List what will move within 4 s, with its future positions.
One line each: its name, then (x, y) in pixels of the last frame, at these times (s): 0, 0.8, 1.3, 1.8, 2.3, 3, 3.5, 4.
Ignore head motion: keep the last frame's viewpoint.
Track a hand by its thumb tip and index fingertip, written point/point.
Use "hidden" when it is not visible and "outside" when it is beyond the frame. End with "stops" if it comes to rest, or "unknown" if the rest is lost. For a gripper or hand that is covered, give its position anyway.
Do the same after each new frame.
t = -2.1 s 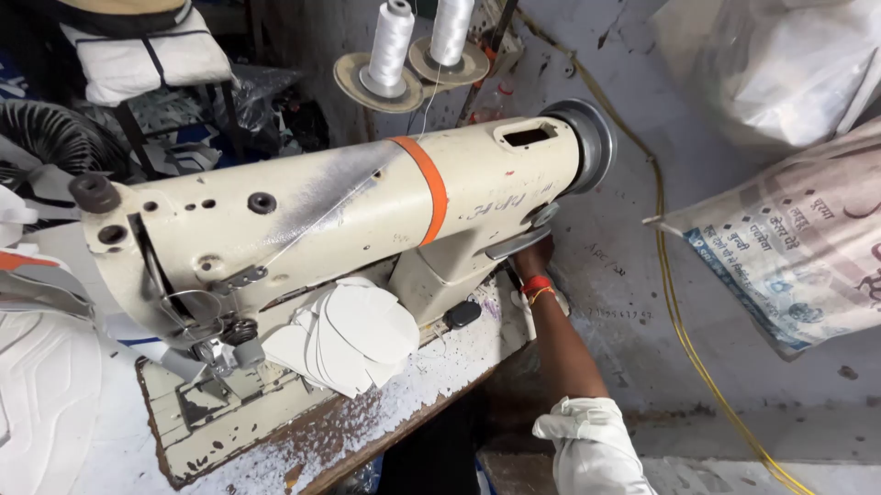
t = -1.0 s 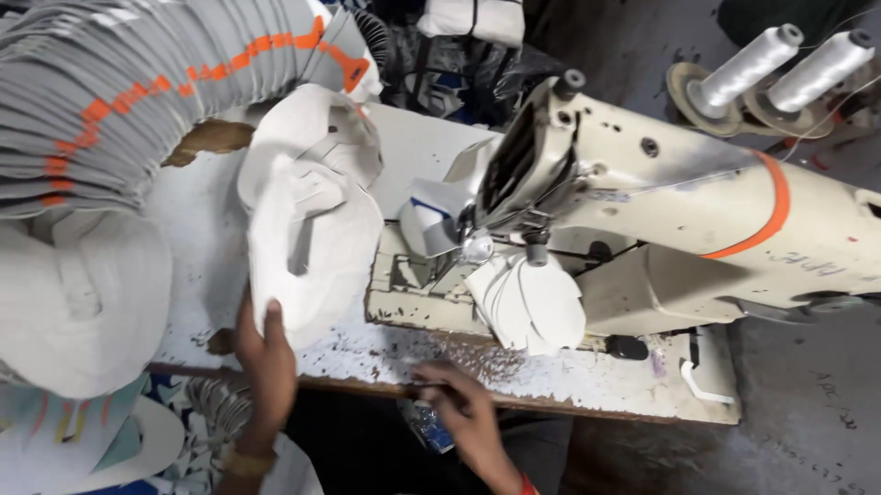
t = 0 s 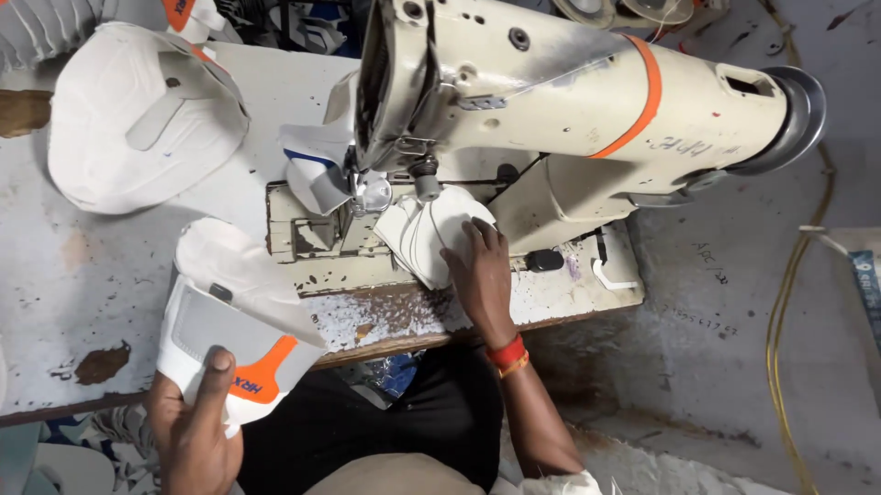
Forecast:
grey and white shoe upper with orange heel tab: (322, 157) (322, 157) (322, 157) (322, 157) (322, 157) (322, 157) (369, 70) (391, 30)
grey and white shoe upper with orange heel tab: (237, 323) (254, 316) (268, 321) (278, 313) (292, 317) (331, 235) (317, 231) (330, 236)
white half-round heel stiffener: (461, 227) (458, 223) (437, 263) hidden hidden hidden hidden hidden
left hand: (224, 359)/(218, 321) (249, 344)/(248, 313) (254, 334)/(261, 306) (263, 320)/(265, 283) (281, 286)/(281, 259) (343, 205)/(347, 178) (328, 193)/(338, 162) (335, 194)/(339, 164)
right hand: (444, 255)/(458, 228) (446, 244)/(468, 211) (446, 272)/(460, 236) (315, 332)/(302, 276) (327, 360)/(331, 286) (347, 279)/(369, 219) (372, 259)/(388, 216) (455, 131)/(447, 150)

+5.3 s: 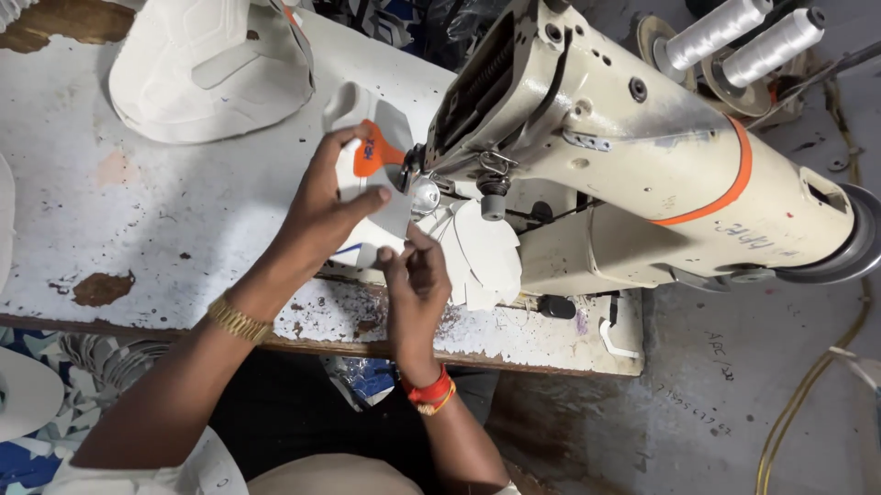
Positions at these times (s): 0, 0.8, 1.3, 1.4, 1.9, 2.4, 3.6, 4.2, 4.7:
grey and white shoe upper with orange heel tab: (372, 179) (376, 163) (401, 146) stops
grey and white shoe upper with orange heel tab: (211, 69) (211, 69) (211, 69) (231, 26) (276, 117) (264, 174) (261, 199) (263, 238) (244, 272)
white half-round heel stiffener: hidden hidden hidden hidden hidden (500, 248) (495, 253) (365, 309) (298, 370)
left hand: (386, 198)/(373, 135) (430, 152)/(460, 67) (160, 49)/(59, 2) (159, 77)/(92, 45) (156, 157)/(133, 153) (152, 217)/(128, 221) (161, 235)/(142, 239) (226, 339)/(233, 307) (155, 296)/(205, 257)
right hand: (386, 253)/(398, 227) (456, 242)/(459, 231) (466, 253)/(487, 235) (470, 253)/(496, 233) (466, 256)/(493, 226) (492, 238)/(499, 196) (483, 286)/(484, 272) (386, 310)/(379, 298) (339, 352)/(317, 342)

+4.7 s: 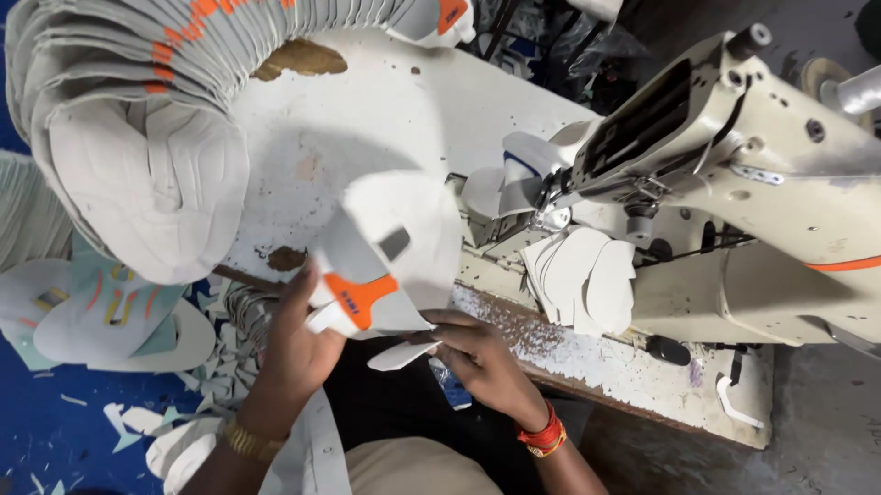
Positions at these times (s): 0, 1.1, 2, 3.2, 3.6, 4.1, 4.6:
grey and white shoe upper with orange heel tab: (385, 257) (454, 272) (514, 268) (476, 221) (478, 226) (499, 226) (493, 235)
left hand: (303, 271)/(341, 244) (417, 267)/(420, 241) (507, 246)/(502, 220) (495, 188)/(495, 164) (498, 197)/(495, 176) (494, 255)/(453, 173) (491, 271)/(501, 219)
right hand: (440, 346)/(421, 334) (430, 326)/(455, 265) (505, 332)/(530, 279) (539, 234)/(577, 206) (592, 200)/(609, 187) (497, 307)/(497, 298) (474, 316)/(485, 310)

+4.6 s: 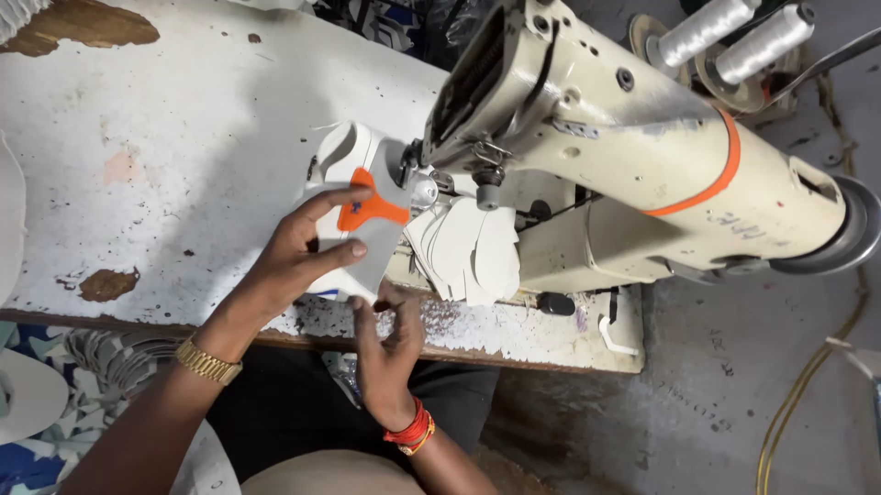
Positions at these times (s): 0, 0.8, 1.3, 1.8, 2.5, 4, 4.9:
grey and white shoe upper with orange heel tab: (358, 213) (362, 164) (363, 154) (376, 131) stops
grey and white shoe upper with orange heel tab: hidden hidden hidden outside outside (250, 261) (298, 277)
white half-round heel stiffener: hidden hidden (487, 219) (497, 263) (313, 325) (372, 280) hidden
left hand: (365, 251)/(371, 196) (386, 137)/(368, 89) (431, 118)/(440, 50) outside (70, 290)/outside (212, 267)/(228, 237) (268, 252)/(294, 233)
right hand: (361, 300)/(372, 291) (402, 202)/(403, 203) (479, 227)/(506, 215) (496, 277)/(499, 266) (329, 324)/(330, 329) (377, 301)/(373, 284) (316, 325)/(335, 254)

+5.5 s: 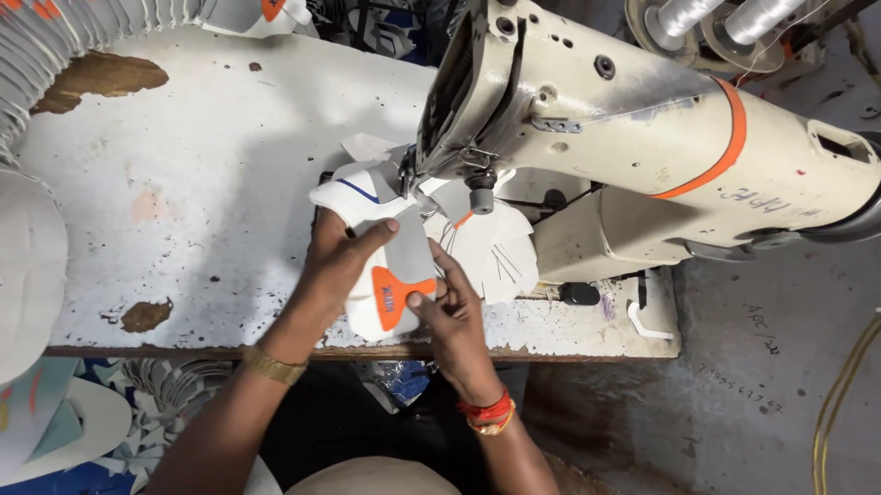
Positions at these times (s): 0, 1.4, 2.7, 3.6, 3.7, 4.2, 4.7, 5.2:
grey and white shoe upper with orange heel tab: (379, 247) (333, 216) (340, 189) (384, 163) (383, 162) (377, 146) stops
grey and white shoe upper with orange heel tab: (25, 275) (25, 275) hidden hidden hidden hidden hidden (50, 276)
white half-round heel stiffener: hidden hidden hidden hidden hidden hidden (494, 234) (406, 284)
left hand: (392, 227)/(378, 185) (351, 179)/(357, 164) (355, 223)/(339, 161) (408, 153)/(415, 51) (408, 150)/(399, 50) (81, 318)/(43, 322) unknown
right hand: (407, 300)/(424, 244) (500, 144)/(497, 133) (371, 272)/(373, 257) (477, 243)/(499, 210) (476, 245)/(498, 209) (462, 257)/(470, 208) (478, 267)/(486, 247) (417, 303)/(412, 284)

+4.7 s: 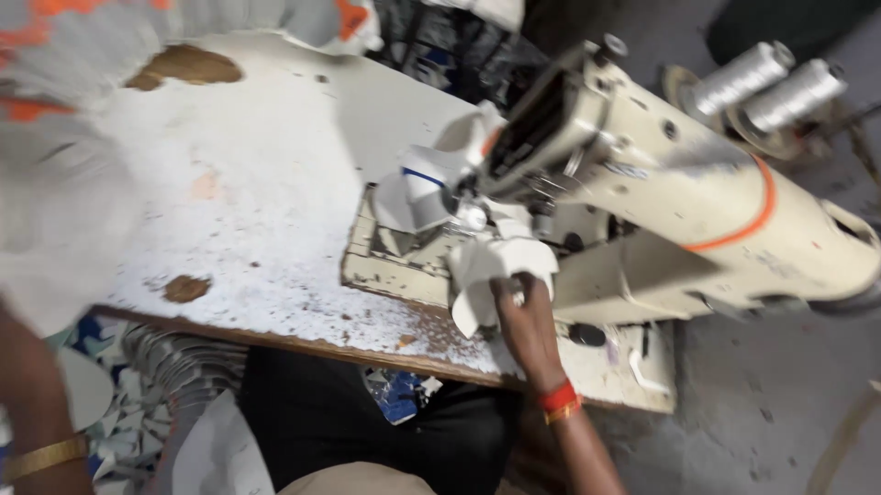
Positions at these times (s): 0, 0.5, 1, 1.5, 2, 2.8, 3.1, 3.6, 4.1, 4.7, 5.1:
grey and white shoe upper with orange heel tab: hidden (103, 258) (316, 241) (289, 294) (346, 306) (416, 287) (422, 266) (398, 244) (395, 232) (410, 242) (404, 262)
white half-round heel stiffener: (512, 264) (426, 302) (336, 334) (403, 319) hidden hidden hidden hidden hidden hidden hidden
right hand: (495, 293)/(503, 275) (434, 322)/(432, 303) (356, 320)/(339, 308) (408, 335)/(407, 317) (377, 334)/(378, 282) (434, 331)/(446, 276) (443, 309)/(454, 258) (406, 286)/(436, 241) (478, 226)/(510, 198) (458, 273)/(464, 259) (412, 334)/(413, 320)

